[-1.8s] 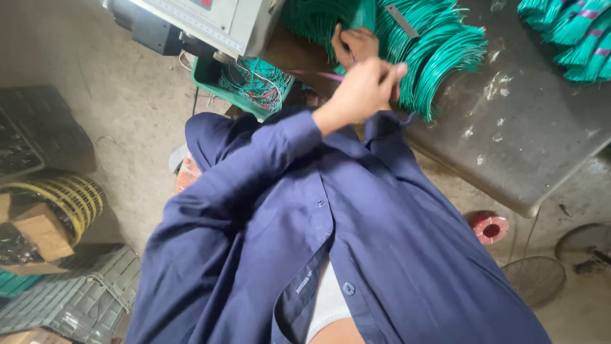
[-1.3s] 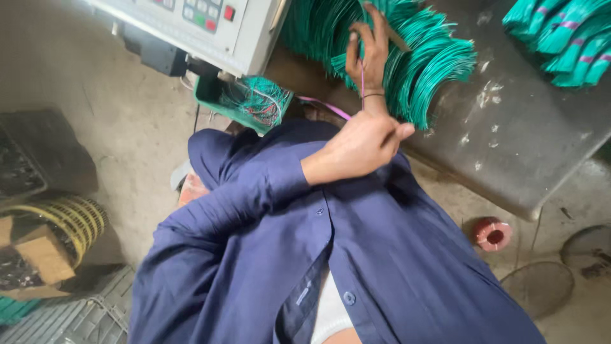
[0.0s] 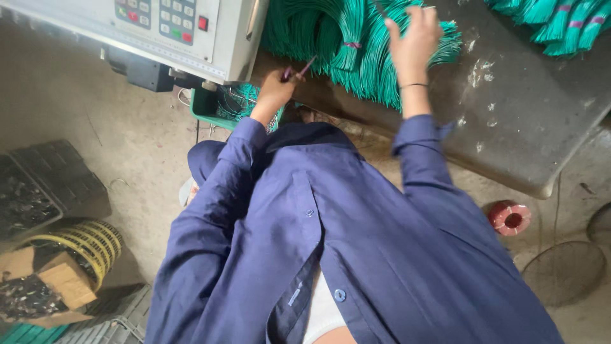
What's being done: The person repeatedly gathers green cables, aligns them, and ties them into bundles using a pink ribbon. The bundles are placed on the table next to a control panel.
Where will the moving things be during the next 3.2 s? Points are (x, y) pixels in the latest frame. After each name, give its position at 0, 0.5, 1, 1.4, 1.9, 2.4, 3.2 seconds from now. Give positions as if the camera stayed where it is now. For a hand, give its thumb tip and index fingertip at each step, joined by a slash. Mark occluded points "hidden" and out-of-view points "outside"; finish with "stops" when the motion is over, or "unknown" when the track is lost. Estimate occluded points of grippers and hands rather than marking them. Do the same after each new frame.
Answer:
green cable bundle: (347, 29) (416, 31) hidden hidden hidden hidden hidden
green cable bundle: (422, 54) (422, 54) (422, 54) (424, 58) (423, 61) (431, 59) (460, 69)
pink ribbon: (302, 70) (230, 126) (220, 135) (320, 193) (294, 193) (296, 195) (329, 200)
flat metal blade: (380, 10) (396, 11) (415, 12) stops
left hand: (300, 73)/(302, 76) (241, 124)/(240, 131) (230, 132)/(233, 133) (348, 189)/(357, 198) (393, 300)/(418, 324) (390, 306)/(412, 316) (261, 96)/(287, 134)
right hand: (386, 17)/(403, 18) (425, 14)/(412, 14) (502, 30)/(507, 30) (411, 80)/(417, 88) (400, 83)/(418, 82) (414, 85)/(425, 80) (444, 78)/(442, 80)

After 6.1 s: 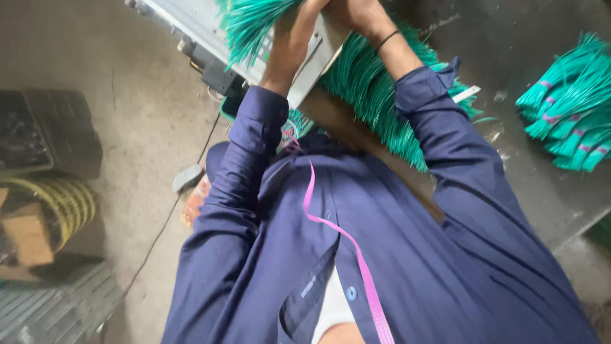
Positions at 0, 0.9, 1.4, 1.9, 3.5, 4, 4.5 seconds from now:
green cable bundle: (263, 14) hidden hidden (247, 50) hidden (259, 22) outside

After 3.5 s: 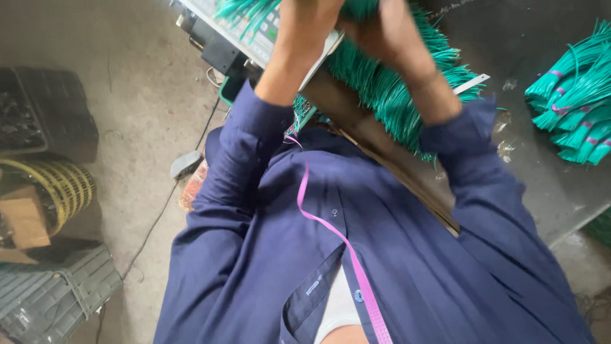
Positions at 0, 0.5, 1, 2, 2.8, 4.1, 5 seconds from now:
green cable bundle: hidden outside outside (261, 135) (300, 90) (402, 77) (393, 75)
pink ribbon: (337, 233) (337, 233) (337, 233) (344, 256) (326, 103) (406, 90) (400, 96)

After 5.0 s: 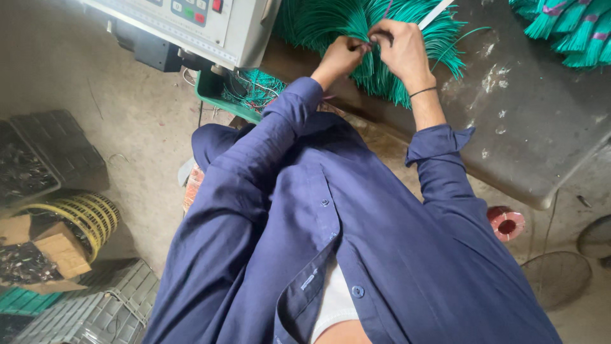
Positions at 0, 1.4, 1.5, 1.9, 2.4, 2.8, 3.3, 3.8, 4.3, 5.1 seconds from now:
green cable bundle: (357, 24) (354, 23) (354, 22) (353, 26) (355, 33) (347, 14) (345, 11) (357, 23) stops
pink ribbon: (368, 45) (370, 48) (363, 42) (361, 45) (362, 52) (383, 33) (382, 71) (341, 64) (339, 55) (263, 95)
flat metal blade: (435, 12) (435, 12) (435, 12) (435, 12) (435, 12) (435, 12) (435, 12) (441, 4) (366, 74) (390, 36)
left hand: (378, 39)/(381, 39) (377, 53)/(373, 47) (378, 47)/(370, 42) (361, 46)/(356, 40) (348, 46)/(340, 32) (391, 21)/(388, 46) (386, 70)/(380, 80) (347, 70)/(343, 68) (352, 51)/(350, 59) (281, 92)/(281, 95)
right hand: (379, 32)/(371, 31) (370, 46)/(367, 41) (367, 46)/(364, 32) (365, 43)/(361, 38) (369, 49)/(374, 48) (342, 33)/(339, 18) (329, 41)/(333, 9) (431, 1)/(441, 8) (366, 75)/(364, 69) (344, 38)/(368, 25)

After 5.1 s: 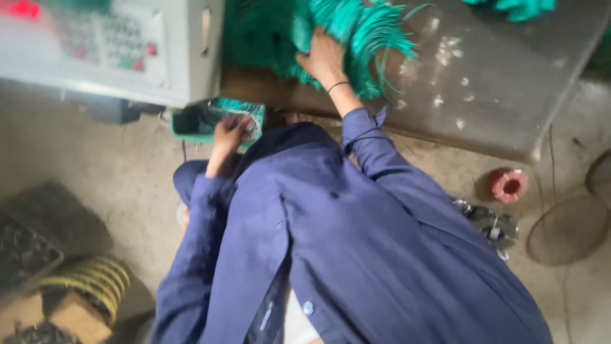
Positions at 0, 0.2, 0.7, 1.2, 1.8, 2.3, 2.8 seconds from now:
green cable bundle: (305, 29) (359, 20) outside hidden hidden hidden hidden
green cable bundle: hidden hidden (368, 42) (374, 41) (373, 40) (379, 37) (408, 40)
pink ribbon: (234, 120) (220, 149) (213, 157) (270, 200) (311, 241) (324, 241) (327, 222)
flat metal blade: (340, 36) (344, 23) outside hidden hidden hidden hidden
left hand: (250, 113)/(251, 116) (227, 143)/(230, 147) (222, 151)/(227, 151) (350, 272)/(376, 282) (247, 182)/(290, 203) (263, 131)/(296, 140) (277, 75)/(295, 80)

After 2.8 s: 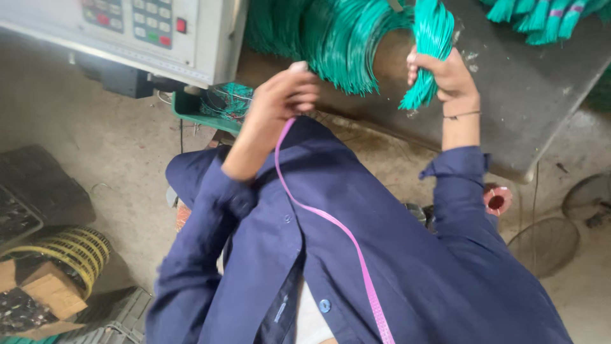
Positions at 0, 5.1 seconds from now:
green cable bundle: (430, 50) outside
left hand: (301, 68)/(317, 76) outside

